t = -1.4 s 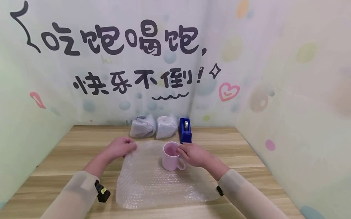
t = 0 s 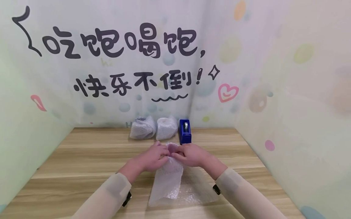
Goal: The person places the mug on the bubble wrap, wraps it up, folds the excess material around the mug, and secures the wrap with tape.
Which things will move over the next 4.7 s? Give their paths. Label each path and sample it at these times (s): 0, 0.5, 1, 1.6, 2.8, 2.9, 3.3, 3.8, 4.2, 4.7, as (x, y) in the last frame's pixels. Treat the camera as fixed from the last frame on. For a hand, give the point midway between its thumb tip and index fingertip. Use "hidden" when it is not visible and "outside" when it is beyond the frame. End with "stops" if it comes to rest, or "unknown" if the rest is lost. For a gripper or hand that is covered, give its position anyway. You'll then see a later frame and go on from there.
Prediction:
pink mug: (172, 157) (171, 156) (167, 156) stops
bubble wrap sheet: (173, 179) (172, 176) (176, 176) (177, 175) (167, 163) (167, 163) (170, 159) (169, 158) (167, 159) (169, 163)
left hand: (169, 158) (166, 158) (163, 158) (162, 157) (162, 158) (162, 157) (163, 155) (161, 147) (160, 145) (161, 158)
right hand: (172, 155) (171, 153) (169, 153) (168, 152) (165, 162) (164, 155) (164, 145) (166, 142) (165, 157) (166, 160)

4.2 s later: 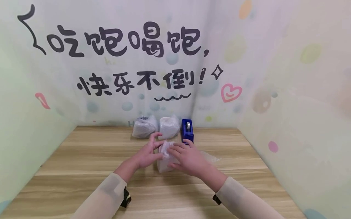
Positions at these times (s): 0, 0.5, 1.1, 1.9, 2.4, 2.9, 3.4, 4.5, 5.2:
bubble wrap sheet: (169, 158) (171, 163) (171, 162) (175, 163) (171, 168) (172, 167) (172, 167) (171, 160) (171, 162)
left hand: (162, 145) (163, 158) (165, 159) (165, 154) (164, 148) (168, 155) (169, 156) (169, 152) (170, 152)
right hand: (167, 157) (168, 159) (171, 156) (172, 155) (174, 159) (171, 158) (177, 184) (174, 155) (173, 157)

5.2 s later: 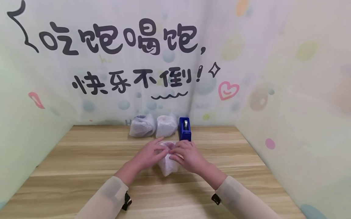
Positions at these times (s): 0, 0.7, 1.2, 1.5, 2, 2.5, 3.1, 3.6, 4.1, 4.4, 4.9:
strip of clear tape: hidden hidden hidden hidden hidden hidden (186, 128) (186, 129) (186, 129) (186, 134) (185, 145)

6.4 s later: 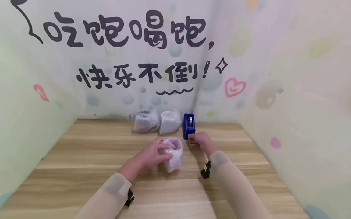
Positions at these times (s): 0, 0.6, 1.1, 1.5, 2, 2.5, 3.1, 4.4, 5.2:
strip of clear tape: (189, 134) (189, 132) (183, 134) (176, 133) (174, 136) (175, 142) stops
right hand: (188, 138) (188, 131) (184, 133) (175, 130) (174, 130) (173, 130) (174, 129) (171, 135) (172, 134)

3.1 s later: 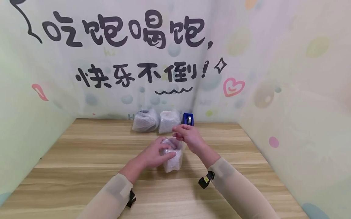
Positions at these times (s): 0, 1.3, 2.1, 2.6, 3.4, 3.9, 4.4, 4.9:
left hand: (173, 152) (174, 151) (174, 152) (174, 152) (174, 151) (175, 153) (171, 147) (166, 138)
right hand: (173, 129) (170, 134) (171, 133) (169, 140) (170, 140) (170, 140) (179, 144) (171, 154)

